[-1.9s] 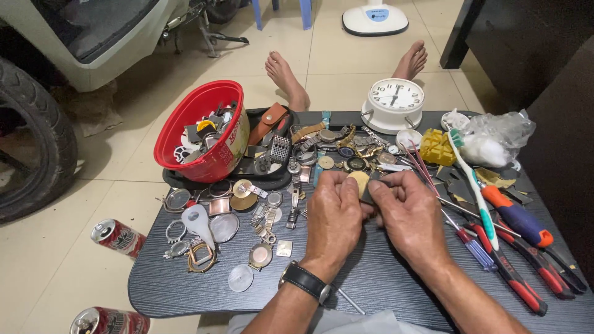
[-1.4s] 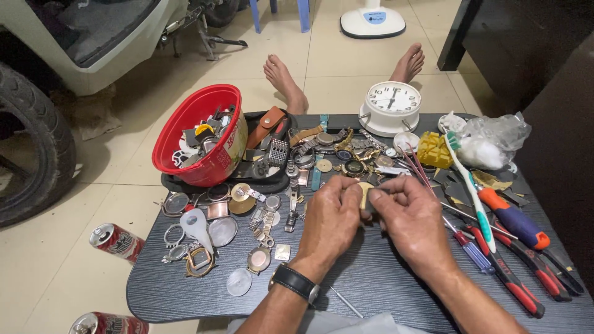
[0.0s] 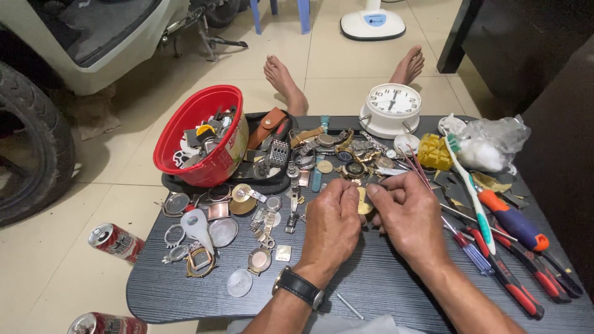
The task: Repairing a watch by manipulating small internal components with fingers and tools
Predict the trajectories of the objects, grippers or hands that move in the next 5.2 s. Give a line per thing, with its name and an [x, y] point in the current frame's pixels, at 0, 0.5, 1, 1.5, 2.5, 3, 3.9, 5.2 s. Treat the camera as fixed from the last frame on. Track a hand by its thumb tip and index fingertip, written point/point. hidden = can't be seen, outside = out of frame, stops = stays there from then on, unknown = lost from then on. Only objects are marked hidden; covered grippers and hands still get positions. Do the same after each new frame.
round gold watch dial: [363, 199] [365, 200] [364, 199] [362, 195] [362, 193] [372, 190] [365, 199] [373, 204]
small dark sandpaper piece: [371, 196] [373, 196] [372, 198] [370, 202] [376, 199] [384, 197] [372, 203] hidden
left hand: [348, 190]/[360, 190] [354, 190]/[361, 194] [353, 191]/[360, 192] [353, 191]/[357, 191] [359, 194]/[360, 187] [374, 204]/[365, 204] [355, 189]/[359, 188] [366, 195]/[371, 193]
right hand: [373, 189]/[380, 185] [376, 188]/[385, 185] [374, 192]/[383, 189] [374, 196]/[383, 190] [378, 191]/[387, 185] [387, 183]/[395, 179] [374, 199]/[384, 190] [379, 192]/[388, 184]

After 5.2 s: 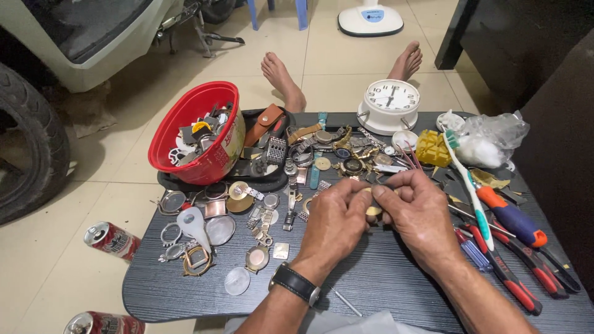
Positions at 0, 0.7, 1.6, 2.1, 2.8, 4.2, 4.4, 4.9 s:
round gold watch dial: [372, 202] [367, 192] [370, 192] [364, 193] [364, 188] [363, 188] [370, 194] [368, 193]
small dark sandpaper piece: hidden [381, 193] [384, 191] [378, 190] [384, 189] [388, 187] [388, 187] [400, 185]
left hand: [365, 193]/[370, 191] [360, 190]/[362, 187] [355, 185]/[364, 189] [353, 185]/[359, 182] [358, 188]/[357, 182] [352, 186]/[353, 177] [359, 188]/[366, 179] [359, 195]/[360, 178]
right hand: [378, 190]/[387, 183] [381, 184]/[391, 175] [386, 183]/[396, 173] [378, 189]/[387, 175] [376, 193]/[385, 176] [381, 194]/[387, 178] [381, 193]/[387, 179] [396, 182]/[405, 172]

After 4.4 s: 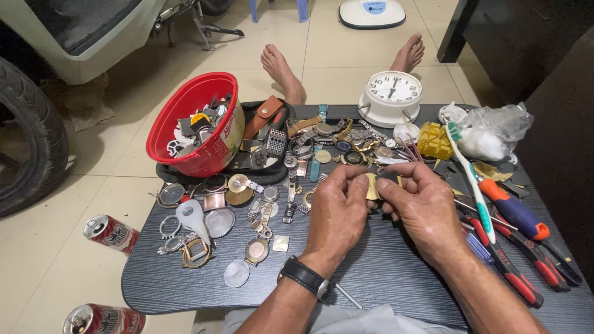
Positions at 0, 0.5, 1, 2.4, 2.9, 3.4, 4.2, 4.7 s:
small dark sandpaper piece: [389, 179] [402, 177] [387, 179] [401, 175] [398, 176] [391, 179] [396, 176] [413, 171]
left hand: [360, 179]/[366, 171] [360, 186]/[361, 169] [359, 186]/[367, 171] [374, 187]/[367, 174] [364, 180]/[361, 170] [362, 182]/[360, 169] [367, 185]/[377, 177] [363, 181]/[373, 172]
right hand: [381, 185]/[388, 171] [397, 174]/[406, 163] [379, 184]/[385, 171] [393, 175]/[404, 167] [388, 178]/[399, 168] [380, 181]/[392, 173] [386, 175]/[398, 164] [402, 163]/[412, 158]

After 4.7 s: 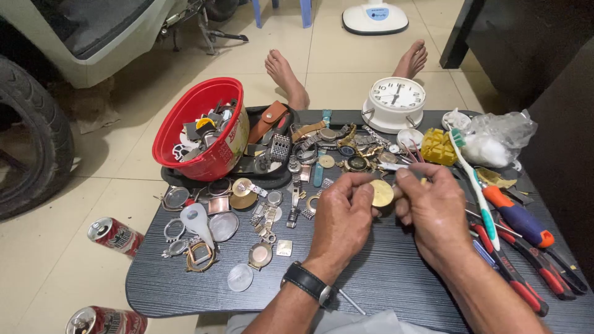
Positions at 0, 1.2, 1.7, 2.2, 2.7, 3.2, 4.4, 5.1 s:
round gold watch dial: [380, 193] [372, 192] [377, 191] [371, 187] [371, 183] [376, 188] stops
small dark sandpaper piece: [415, 178] [391, 190] [397, 183] [394, 184] stops
left hand: [365, 188]/[375, 179] [364, 189]/[367, 181] [370, 191]/[372, 178] [365, 190]/[365, 179] [362, 187]/[359, 171] [367, 190]/[370, 174] [367, 191]/[370, 178] [369, 189]/[368, 183]
right hand: [404, 170]/[413, 164] [383, 191]/[394, 171] [392, 180]/[401, 168] [385, 186]/[396, 172] [389, 188]/[399, 172] [389, 189]/[397, 176] [388, 189]/[402, 174] [387, 193]/[395, 175]

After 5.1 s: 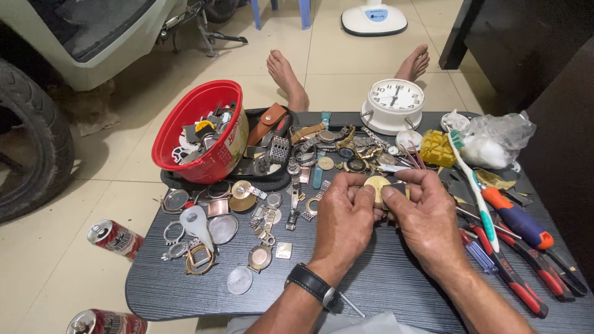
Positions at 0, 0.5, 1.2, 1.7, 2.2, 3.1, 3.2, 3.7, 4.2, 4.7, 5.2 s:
round gold watch dial: [377, 188] [377, 188] [368, 193] [382, 197] [386, 195] [363, 184] [353, 183] [321, 183] [332, 184] [335, 184] [338, 183]
small dark sandpaper piece: [396, 190] [397, 192] [400, 194] [403, 196] [405, 194] [402, 213] stops
long thin metal rod: [475, 216] [475, 216] [475, 216] [475, 216] [475, 216] [475, 216] [475, 216] [475, 216] [416, 190] [484, 220] [486, 224]
left hand: [371, 192]/[370, 185] [371, 195]/[369, 178] [360, 185]/[364, 182] [375, 205]/[384, 198] [380, 207]/[384, 188] [367, 186]/[374, 197] [355, 183]/[366, 188] [320, 181]/[333, 187] [334, 183]/[342, 195] [337, 182]/[346, 196] [342, 184]/[348, 190]
right hand: [389, 195]/[396, 177] [389, 192]/[403, 173] [398, 203]/[399, 183] [411, 193]/[411, 184] [409, 193]/[407, 185] [427, 210]/[426, 202] [435, 202]/[437, 196] [393, 229]/[399, 215] [427, 200]/[441, 211] [456, 194]/[471, 204] [449, 213]/[453, 213]

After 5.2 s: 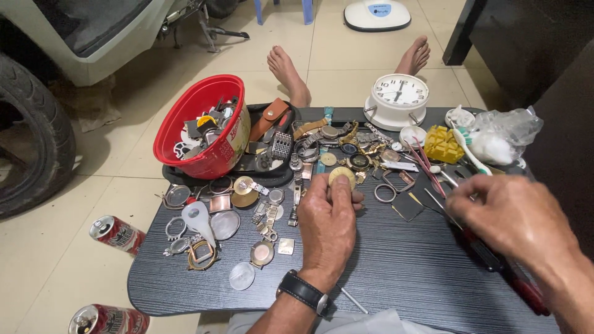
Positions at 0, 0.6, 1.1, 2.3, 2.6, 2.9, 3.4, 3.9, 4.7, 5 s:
round gold watch dial: [342, 178] [346, 179] [348, 180] [405, 206] [405, 206] [404, 206] [407, 183] [372, 178] [343, 186] [309, 204]
pink tweezers: [427, 168] [427, 168] [412, 154] hidden hidden [431, 165] [413, 156] [415, 169] stops
left hand: [345, 179]/[352, 185] [352, 180]/[356, 183] [353, 182]/[356, 190] [401, 214]/[397, 223] [400, 214]/[396, 221] [403, 213]/[400, 219] [412, 193]/[416, 190] [376, 188]/[377, 182] [350, 194]/[350, 191] [315, 208]/[325, 207]
right hand: [454, 209]/[459, 210] [440, 185]/[441, 178] [418, 176]/[422, 176] [419, 169]/[422, 176] [418, 164]/[426, 179] [424, 152]/[422, 158] [420, 167]/[416, 175] [409, 174]/[404, 175] [382, 198]/[390, 206] [332, 202]/[334, 207]

